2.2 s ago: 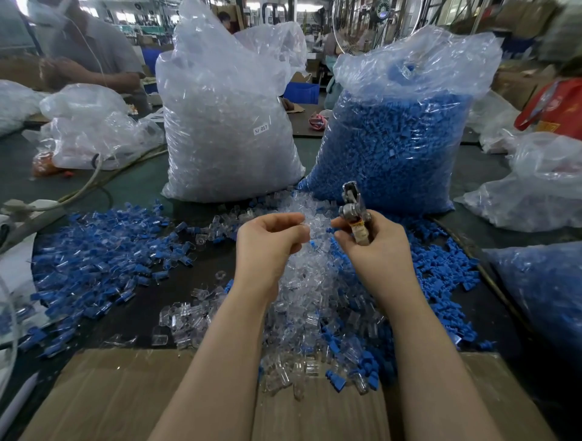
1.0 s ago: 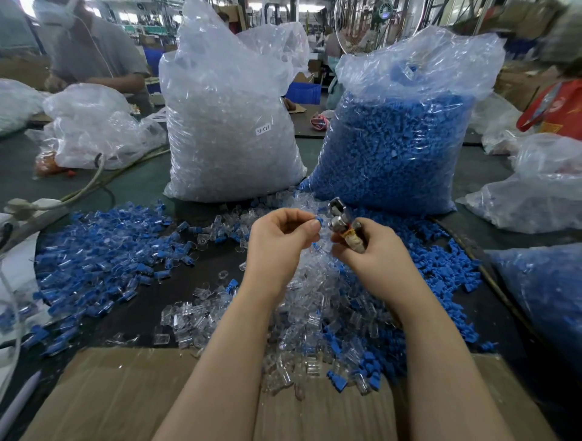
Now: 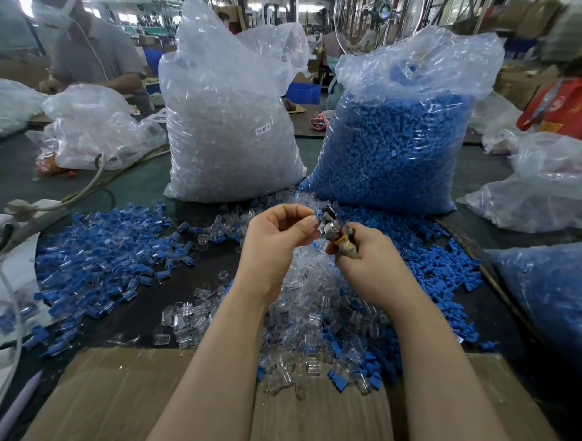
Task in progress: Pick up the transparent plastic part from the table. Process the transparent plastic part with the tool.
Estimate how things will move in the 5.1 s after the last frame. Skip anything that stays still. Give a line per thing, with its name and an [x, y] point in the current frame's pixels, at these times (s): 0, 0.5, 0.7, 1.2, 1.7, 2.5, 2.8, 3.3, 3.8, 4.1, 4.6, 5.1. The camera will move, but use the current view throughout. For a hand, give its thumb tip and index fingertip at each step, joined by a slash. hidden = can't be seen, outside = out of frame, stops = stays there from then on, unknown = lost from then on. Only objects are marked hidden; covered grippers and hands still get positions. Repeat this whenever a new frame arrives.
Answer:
metal pliers with taped yellow handle: [338, 235] [370, 237] [380, 242] [383, 252] [377, 248] [354, 221] [359, 217] [364, 211] [358, 213] [354, 226] [345, 234] [344, 234]
small clear and blue plastic part: hidden hidden hidden hidden [263, 260] [331, 235] [323, 227] [332, 221] [332, 220] [323, 216] stops
left hand: [314, 222]/[315, 217] [186, 231]/[185, 229] [143, 258]/[155, 249] [246, 259]/[251, 244] [260, 252]/[261, 251] [329, 233]/[329, 231] [321, 223]/[318, 221] [329, 223]/[327, 219] [331, 222]/[328, 219] [321, 220]/[320, 217] stops
right hand: [338, 252]/[334, 251] [370, 251]/[380, 255] [377, 256]/[389, 258] [384, 270]/[397, 272] [377, 265]/[389, 265] [334, 238]/[336, 234] [334, 228]/[342, 234] [338, 217]/[348, 223] [337, 225]/[339, 226] [340, 239]/[339, 238] [339, 245]/[340, 247] [343, 247]/[340, 249]

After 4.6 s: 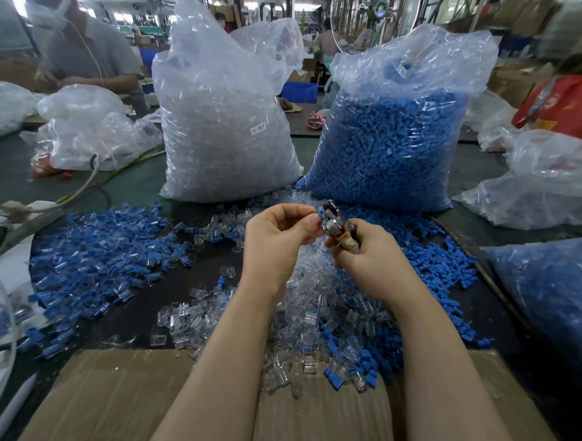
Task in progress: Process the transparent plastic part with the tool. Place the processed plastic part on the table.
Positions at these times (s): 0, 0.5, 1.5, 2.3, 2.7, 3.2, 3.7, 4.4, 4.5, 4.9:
metal pliers with taped yellow handle: [340, 233] [339, 233] [380, 240] [378, 254] [380, 228] [362, 208] [362, 207] [354, 215] [351, 225] [343, 232]
small clear and blue plastic part: hidden hidden hidden [238, 261] [297, 230] [328, 221] [331, 214] [322, 216] stops
left hand: [318, 219]/[316, 215] [315, 218]/[314, 215] [144, 240]/[149, 235] [247, 266]/[241, 262] [297, 233]/[290, 230] [323, 227]/[319, 221] [329, 222]/[326, 217] [321, 220]/[318, 220] stops
right hand: [334, 244]/[335, 245] [338, 245]/[335, 247] [381, 257]/[389, 259] [381, 277]/[390, 279] [371, 241]/[380, 248] [335, 220]/[340, 218] [335, 215]/[343, 217] [336, 232]/[334, 231] [335, 240]/[337, 241] [330, 248]/[332, 245]

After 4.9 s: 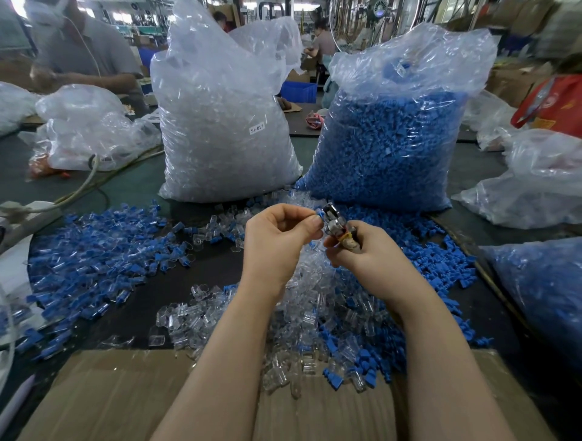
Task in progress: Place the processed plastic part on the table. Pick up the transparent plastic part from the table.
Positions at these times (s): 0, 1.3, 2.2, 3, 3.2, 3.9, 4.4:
metal pliers with taped yellow handle: [340, 232] [368, 230] [373, 254] [372, 246] [372, 246] [373, 237] [364, 211]
small clear and blue plastic part: hidden hidden hidden [296, 240] [297, 242] [304, 234] [325, 219]
left hand: [317, 221]/[315, 217] [166, 242]/[168, 235] [282, 261]/[279, 253] [296, 245]/[293, 238] [299, 250]/[291, 237] [305, 237]/[304, 231] [322, 221]/[320, 220]
right hand: [328, 248]/[329, 245] [368, 244]/[376, 251] [376, 274]/[388, 276] [369, 263]/[383, 263] [370, 265]/[384, 267] [369, 249]/[380, 260] [338, 217]/[344, 222]

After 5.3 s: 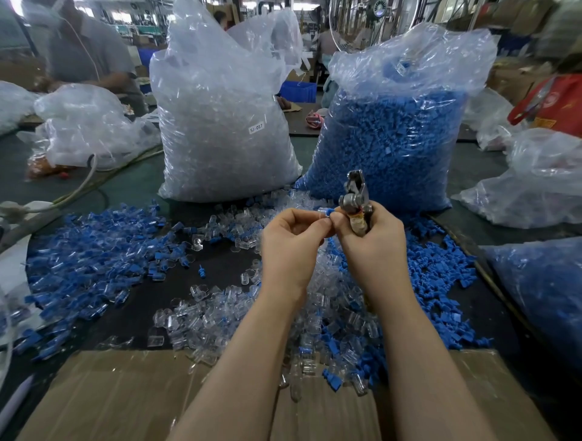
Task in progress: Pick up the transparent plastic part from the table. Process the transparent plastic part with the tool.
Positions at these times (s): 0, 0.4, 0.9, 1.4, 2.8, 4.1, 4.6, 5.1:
metal pliers with taped yellow handle: [356, 208] [352, 208] [350, 207] [341, 225] [357, 229] [338, 220] [368, 246] [363, 247]
left hand: [327, 222]/[325, 220] [318, 216]/[320, 220] [322, 215]/[321, 220] [307, 210]/[312, 215] [176, 237]/[177, 230] [287, 224]/[271, 228] [247, 278]/[227, 264] [296, 268]/[301, 243]
right hand: [332, 212]/[336, 217] [332, 213]/[332, 222] [333, 216]/[332, 220] [325, 237]/[338, 240] [346, 240]/[355, 246] [350, 245]/[350, 239] [378, 274]/[389, 278] [375, 271]/[385, 273]

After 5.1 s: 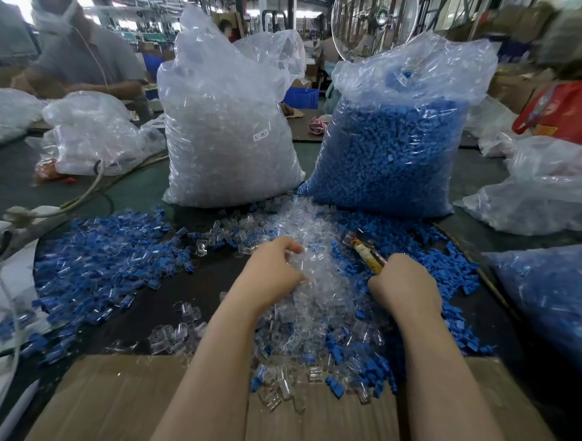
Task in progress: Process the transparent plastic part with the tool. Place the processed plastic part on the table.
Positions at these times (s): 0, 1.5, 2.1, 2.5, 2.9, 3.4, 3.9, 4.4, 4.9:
metal pliers with taped yellow handle: [366, 254] [351, 211] [379, 201] [376, 201] [359, 199] [345, 204] [339, 205] [338, 229] [330, 235]
small clear and blue plastic part: hidden hidden hidden [326, 253] [320, 232] [328, 225] [327, 224] [303, 215] [300, 211]
left hand: [298, 274]/[303, 249] [338, 254]/[330, 244] [337, 283]/[333, 266] [327, 251]/[323, 251] [320, 233]/[314, 227] [326, 232]/[325, 225] [325, 229]/[321, 223] [301, 219]/[299, 214] [299, 216]/[297, 211]
right hand: [377, 278]/[387, 280] [333, 238]/[331, 250] [356, 224]/[359, 244] [355, 223]/[355, 237] [340, 224]/[346, 239] [333, 227]/[344, 238] [330, 231]/[328, 234] [333, 265]/[335, 258] [331, 271]/[331, 259]

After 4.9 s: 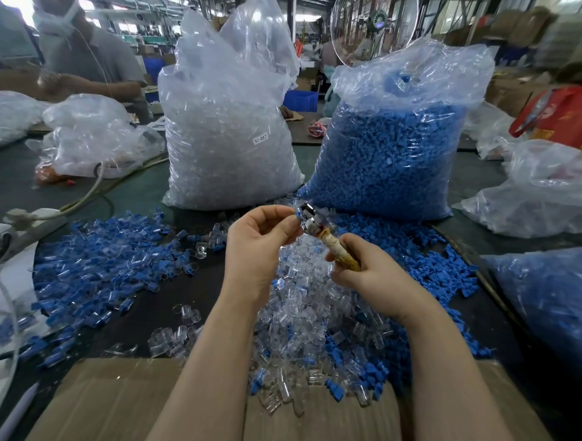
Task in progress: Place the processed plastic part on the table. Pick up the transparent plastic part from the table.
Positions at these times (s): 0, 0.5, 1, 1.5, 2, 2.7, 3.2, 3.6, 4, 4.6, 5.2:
metal pliers with taped yellow handle: [328, 237] [326, 238] [351, 230] [375, 245] [366, 255] [372, 243] [374, 246] [387, 255] [369, 248] [368, 225] [356, 222]
small transparent plastic part: hidden hidden hidden hidden hidden hidden hidden hidden [273, 274] [283, 252] [303, 240]
left hand: [298, 219]/[296, 213] [297, 221]/[296, 215] [178, 243]/[178, 238] [136, 243]/[142, 251] [239, 262]/[235, 251] [260, 293]/[270, 274] [275, 287]/[278, 264] [268, 288]/[278, 272] [273, 279]/[271, 273] [284, 260]/[280, 249] [305, 242]/[301, 246]
right hand: [330, 274]/[330, 262] [338, 274]/[334, 269] [350, 252]/[359, 254] [383, 271]/[395, 271] [379, 277]/[387, 274] [376, 267]/[382, 273] [380, 272]/[388, 275] [395, 284]/[404, 290] [374, 274]/[383, 278] [354, 251]/[357, 253] [340, 240]/[345, 249]

